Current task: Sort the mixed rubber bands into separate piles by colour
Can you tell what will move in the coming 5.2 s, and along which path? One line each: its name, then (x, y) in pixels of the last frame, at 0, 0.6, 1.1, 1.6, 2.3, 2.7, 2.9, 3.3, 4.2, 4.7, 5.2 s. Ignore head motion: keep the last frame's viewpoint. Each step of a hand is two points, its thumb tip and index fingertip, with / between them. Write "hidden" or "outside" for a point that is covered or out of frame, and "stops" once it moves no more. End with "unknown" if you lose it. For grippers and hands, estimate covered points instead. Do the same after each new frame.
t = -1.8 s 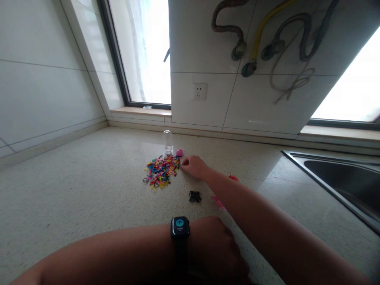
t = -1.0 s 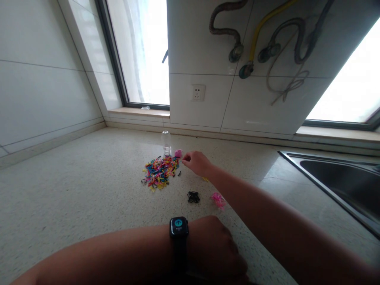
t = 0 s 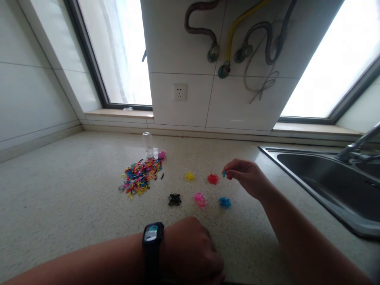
blue rubber band: (224, 173) (223, 187) (224, 197) hidden hidden hidden hidden hidden hidden hidden hidden
black rubber band: (162, 176) (162, 176) (162, 176) (162, 176) (162, 176) (162, 176) (162, 176) (162, 176) (180, 174) (186, 173) (185, 176)
left hand: (221, 279)/(204, 267) (219, 278)/(204, 270) (218, 277)/(203, 269) (218, 277)/(203, 269) (219, 278)/(202, 268) (188, 183)/(175, 187) (167, 167)/(160, 168) (161, 178)/(158, 177) (176, 178)/(174, 178) (182, 176)/(178, 176) (182, 174)/(179, 176)
right hand: (225, 173)/(225, 171) (226, 188)/(226, 183) (227, 198)/(224, 194) (226, 197)/(223, 193) (217, 173)/(222, 183) (219, 171)/(223, 182) stops

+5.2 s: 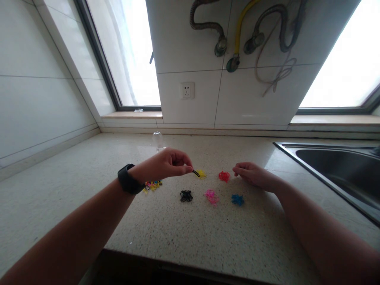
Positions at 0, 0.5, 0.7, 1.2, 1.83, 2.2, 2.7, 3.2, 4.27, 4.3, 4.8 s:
black rubber band: (196, 173) (193, 183) (189, 191) hidden hidden hidden hidden hidden hidden hidden hidden
left hand: (193, 171)/(190, 173) (192, 180)/(189, 181) (190, 188)/(187, 189) (189, 190)/(187, 190) (241, 273)/(239, 262) outside/(237, 271) outside/(238, 272) outside/(238, 273) outside/(237, 272) stops
right hand: (232, 168)/(236, 177) (232, 169)/(235, 177) (233, 169)/(236, 177) (233, 169)/(234, 176) (233, 169)/(233, 176) (231, 171)/(233, 177) (196, 168)/(195, 168) (171, 168)/(170, 166) (170, 165)/(172, 166) (171, 165)/(172, 166) (203, 159)/(202, 162)

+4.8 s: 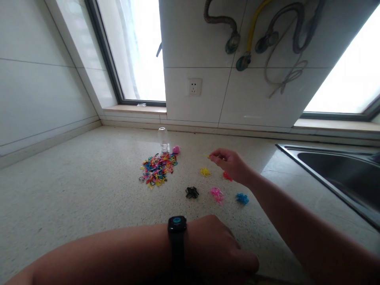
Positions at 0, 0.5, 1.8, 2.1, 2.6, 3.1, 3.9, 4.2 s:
yellow rubber band: (210, 157) (224, 159) (209, 170) hidden hidden hidden hidden hidden
left hand: outside/(243, 266) (249, 283)/(240, 266) (246, 282)/(240, 266) (246, 283)/(242, 267) (245, 281)/(243, 268) (246, 283)/(242, 268) (242, 280)/(240, 270) (238, 258)/(236, 254)
right hand: (210, 157)/(208, 160) (226, 160)/(222, 163) (213, 171)/(213, 171) (211, 172)/(211, 172) (225, 162)/(223, 164) (219, 173)/(210, 172) (237, 161)/(229, 161) (235, 163)/(228, 163)

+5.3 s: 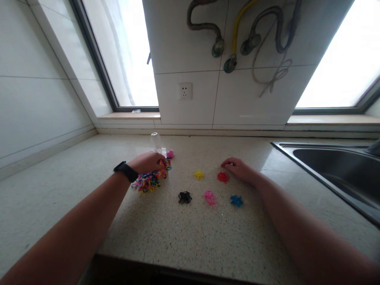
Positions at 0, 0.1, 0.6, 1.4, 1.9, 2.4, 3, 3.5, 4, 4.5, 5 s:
red rubber band: hidden hidden (164, 163) (181, 159) (173, 157) (189, 167) (202, 179) (202, 178) (205, 174) (204, 171) (203, 170)
yellow rubber band: hidden hidden hidden (184, 159) (188, 161) (191, 163) (205, 175) (213, 168) (218, 164) (216, 165) (206, 173)
left hand: (162, 167)/(166, 167) (162, 167)/(165, 167) (167, 165)/(165, 166) (180, 157)/(180, 158) (175, 152)/(173, 154) (191, 163)/(189, 163) (205, 176)/(201, 176) (203, 176)/(205, 173) (203, 175)/(205, 173) (202, 172)/(202, 170) (200, 171)/(200, 168)
right hand: (226, 166)/(221, 167) (225, 166)/(221, 167) (225, 166)/(221, 167) (225, 165)/(221, 167) (225, 165)/(221, 167) (223, 161)/(219, 161) (206, 176)/(206, 179) (212, 171)/(213, 169) (215, 168)/(217, 164) (214, 167)/(216, 165) (207, 173)/(206, 173)

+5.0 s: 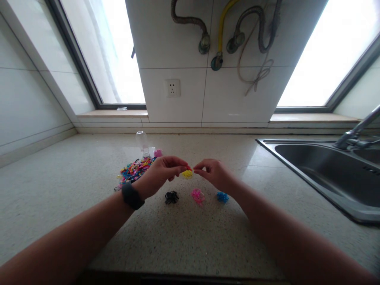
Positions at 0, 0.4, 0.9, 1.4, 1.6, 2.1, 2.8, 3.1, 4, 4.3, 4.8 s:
red rubber band: (189, 168) (189, 168) (190, 169) (194, 173) (200, 177) (211, 172) hidden hidden hidden hidden hidden
left hand: (187, 170)/(187, 167) (188, 169)/(188, 168) (188, 170)/(189, 168) (193, 175)/(193, 173) (199, 176)/(201, 176) (210, 170)/(212, 171) outside outside outside outside outside
right hand: (194, 171)/(194, 171) (193, 177)/(192, 175) (203, 161)/(202, 163) (210, 158)/(209, 161) (211, 157)/(210, 161) (212, 158)/(210, 161) (211, 159)/(210, 162) (212, 158)/(211, 161) (211, 160)/(209, 163) (210, 160)/(209, 163) (196, 156)/(194, 156)

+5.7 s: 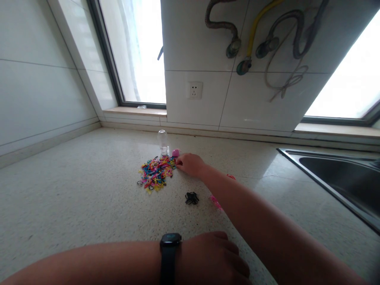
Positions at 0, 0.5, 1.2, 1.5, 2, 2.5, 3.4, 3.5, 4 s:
blue rubber band: hidden hidden (220, 160) (247, 162) (246, 179) (245, 200) hidden hidden hidden
right hand: (178, 166)/(178, 166) (179, 161)/(179, 161) (223, 163)/(222, 164) (252, 167)/(251, 167) (251, 180)/(252, 181) (249, 199)/(248, 199) (248, 198)/(251, 201) (243, 190)/(247, 196) (237, 176)/(243, 185)

